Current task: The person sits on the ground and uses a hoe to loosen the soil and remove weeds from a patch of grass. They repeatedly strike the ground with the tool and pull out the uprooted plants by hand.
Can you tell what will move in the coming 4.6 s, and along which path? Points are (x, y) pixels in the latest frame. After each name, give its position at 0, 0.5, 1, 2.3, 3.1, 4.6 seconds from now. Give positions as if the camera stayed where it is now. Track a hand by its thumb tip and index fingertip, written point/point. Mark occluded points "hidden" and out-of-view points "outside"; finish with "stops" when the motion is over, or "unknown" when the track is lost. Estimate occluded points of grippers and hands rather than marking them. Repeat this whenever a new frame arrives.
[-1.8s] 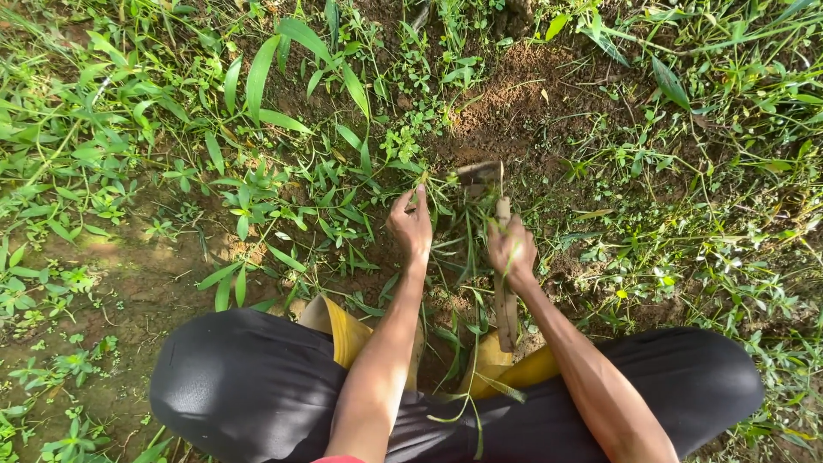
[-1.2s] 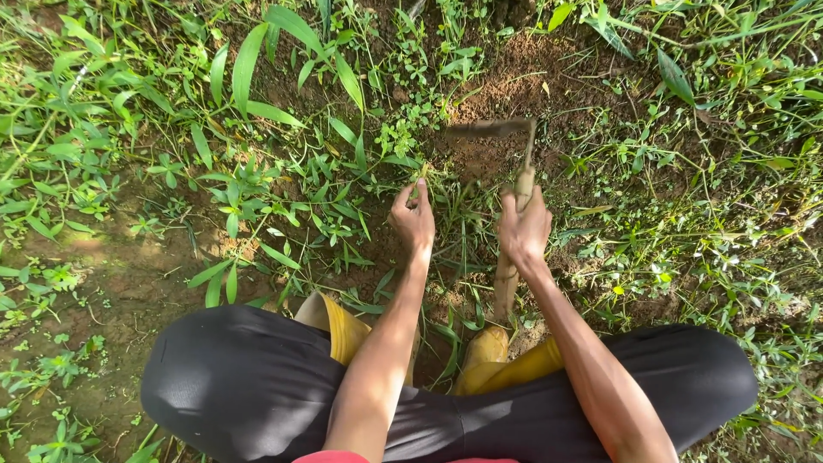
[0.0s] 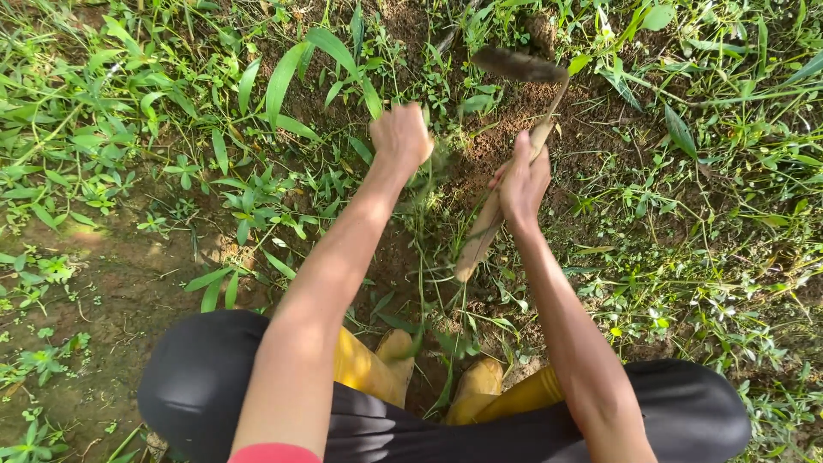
small hoe with wooden handle: (536, 139) (527, 145) (522, 155) (490, 172) (476, 174) (519, 185)
left hand: (415, 137)/(413, 130) (383, 128)/(382, 120) (449, 144)/(449, 141) (415, 157)/(406, 143) (414, 158)/(404, 145) (416, 174)/(408, 166)
right hand: (529, 132)/(514, 148) (515, 142)/(508, 160) (503, 152)/(501, 169) (478, 171)/(474, 184) (464, 173)/(460, 189) (506, 181)/(496, 192)

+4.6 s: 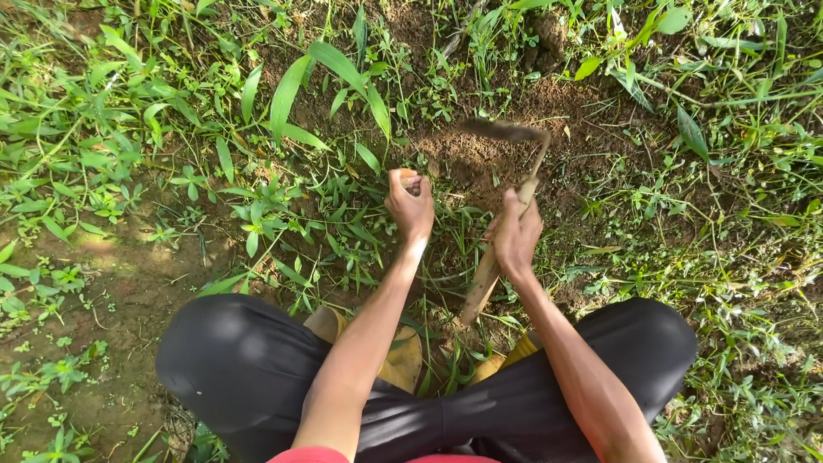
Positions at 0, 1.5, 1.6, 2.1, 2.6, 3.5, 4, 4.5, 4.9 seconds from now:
small hoe with wooden handle: (526, 194) (476, 212) (481, 209) (472, 194) (464, 198) (460, 219) (461, 207) (458, 208) (455, 213)
left hand: (422, 180)/(414, 173) (409, 179)/(396, 167) (408, 180)/(395, 169) (412, 183)/(394, 173) (414, 183)/(396, 174) (420, 181)/(402, 176) (416, 188)/(399, 185) (419, 191)/(403, 187) (419, 192)/(404, 189)
right hand: (513, 190)/(503, 201) (465, 213)/(464, 225) (468, 208)/(463, 221) (458, 195)/(454, 205) (450, 202)/(453, 209) (450, 214)/(444, 228) (448, 203)/(444, 218) (445, 206)/(444, 224) (441, 213)/(442, 232)

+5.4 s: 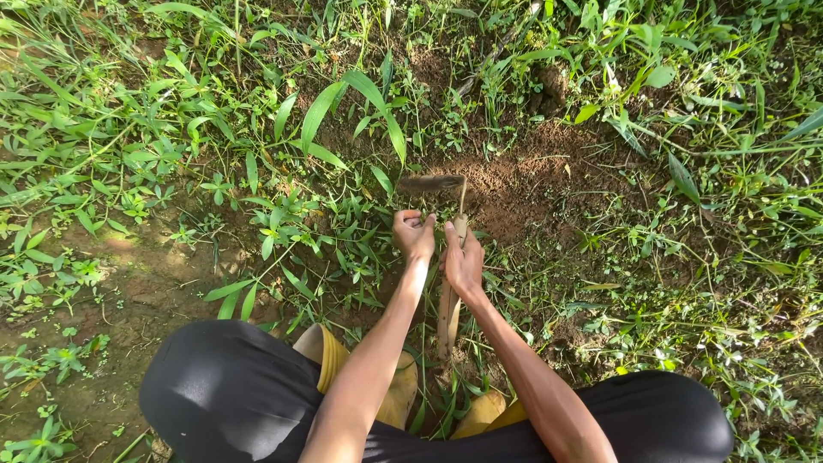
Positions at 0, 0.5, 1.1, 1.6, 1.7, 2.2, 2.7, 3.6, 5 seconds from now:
small hoe with wooden handle: (460, 229) (477, 188) (512, 135) (497, 148) (496, 146) (493, 146) (502, 139) (502, 151) (489, 180)
left hand: (431, 218)/(418, 213) (422, 178)/(419, 173) (451, 133)/(454, 118) (449, 128)/(448, 126) (447, 128)/(449, 128) (440, 131)/(438, 131) (444, 125)/(432, 126) (440, 143)/(433, 135) (427, 151)/(421, 143)
right hand: (450, 226)/(446, 242) (468, 182)/(464, 196) (503, 121)/(496, 143) (486, 134)/(488, 156) (486, 133)/(486, 155) (484, 130)/(486, 151) (492, 123)/(491, 146) (490, 137)/(494, 150) (483, 166)/(483, 181)

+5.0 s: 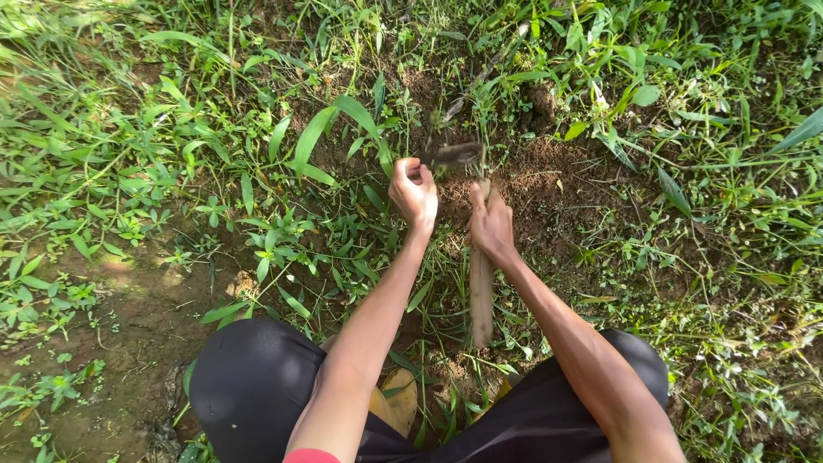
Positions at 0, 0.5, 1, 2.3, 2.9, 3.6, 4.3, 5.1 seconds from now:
small hoe with wooden handle: (482, 197) (504, 181) (531, 156) (485, 183) (489, 190) (528, 192) (521, 206) (499, 219)
left hand: (421, 169)/(415, 160) (418, 163)/(411, 156) (443, 162)/(445, 142) (426, 164)/(425, 158) (412, 187)/(416, 182) (442, 182)/(449, 173) (461, 193)/(465, 184) (437, 190)/(442, 185)
right hand: (476, 184)/(477, 198) (499, 169)/(487, 185) (529, 146)/(513, 165) (475, 167)/(475, 185) (482, 178)/(476, 191) (527, 183)/(510, 201) (517, 196)/(507, 212) (492, 208)/(487, 225)

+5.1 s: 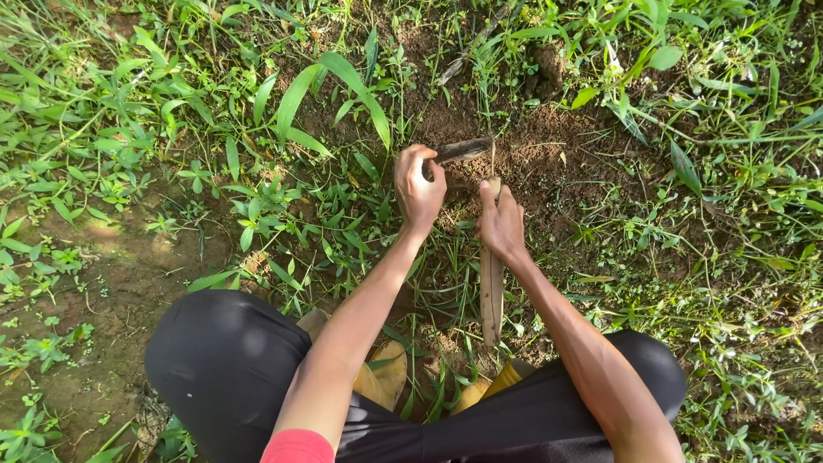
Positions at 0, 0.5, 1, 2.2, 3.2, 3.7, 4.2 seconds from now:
small hoe with wooden handle: (492, 194) (494, 179) (450, 112) (435, 190) (439, 196) (434, 202) (443, 216)
left hand: (429, 162)/(434, 156) (399, 126)/(394, 114) (382, 128)/(378, 119) (379, 184)/(375, 177) (375, 192)/(376, 183) (375, 207)/(384, 202) (366, 198)/(359, 190)
right hand: (486, 183)/(480, 200) (492, 171)/(476, 186) (443, 96)/(435, 121) (422, 175)/(429, 191) (436, 185)/(424, 200) (429, 192)/(421, 208) (439, 207)/(430, 220)

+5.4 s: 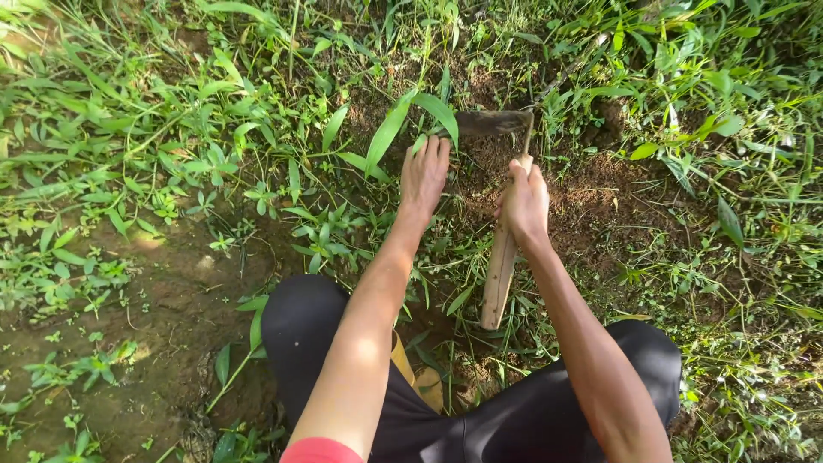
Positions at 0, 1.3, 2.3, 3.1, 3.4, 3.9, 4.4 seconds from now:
small hoe with wooden handle: (523, 170) (474, 162) (474, 163) (463, 204) (470, 191) (462, 206) (453, 214)
left hand: (434, 161)/(443, 147) (420, 159)/(415, 154) (422, 181)/(417, 173) (391, 199)/(386, 188) (402, 189)/(373, 176) (396, 197)/(378, 186) (395, 205)/(382, 198)
right hand: (518, 162)/(508, 176) (467, 151)/(466, 168) (466, 149)/(464, 161) (455, 199)/(457, 206) (461, 180)/(461, 188) (453, 198)/(457, 202) (444, 208)/(448, 213)

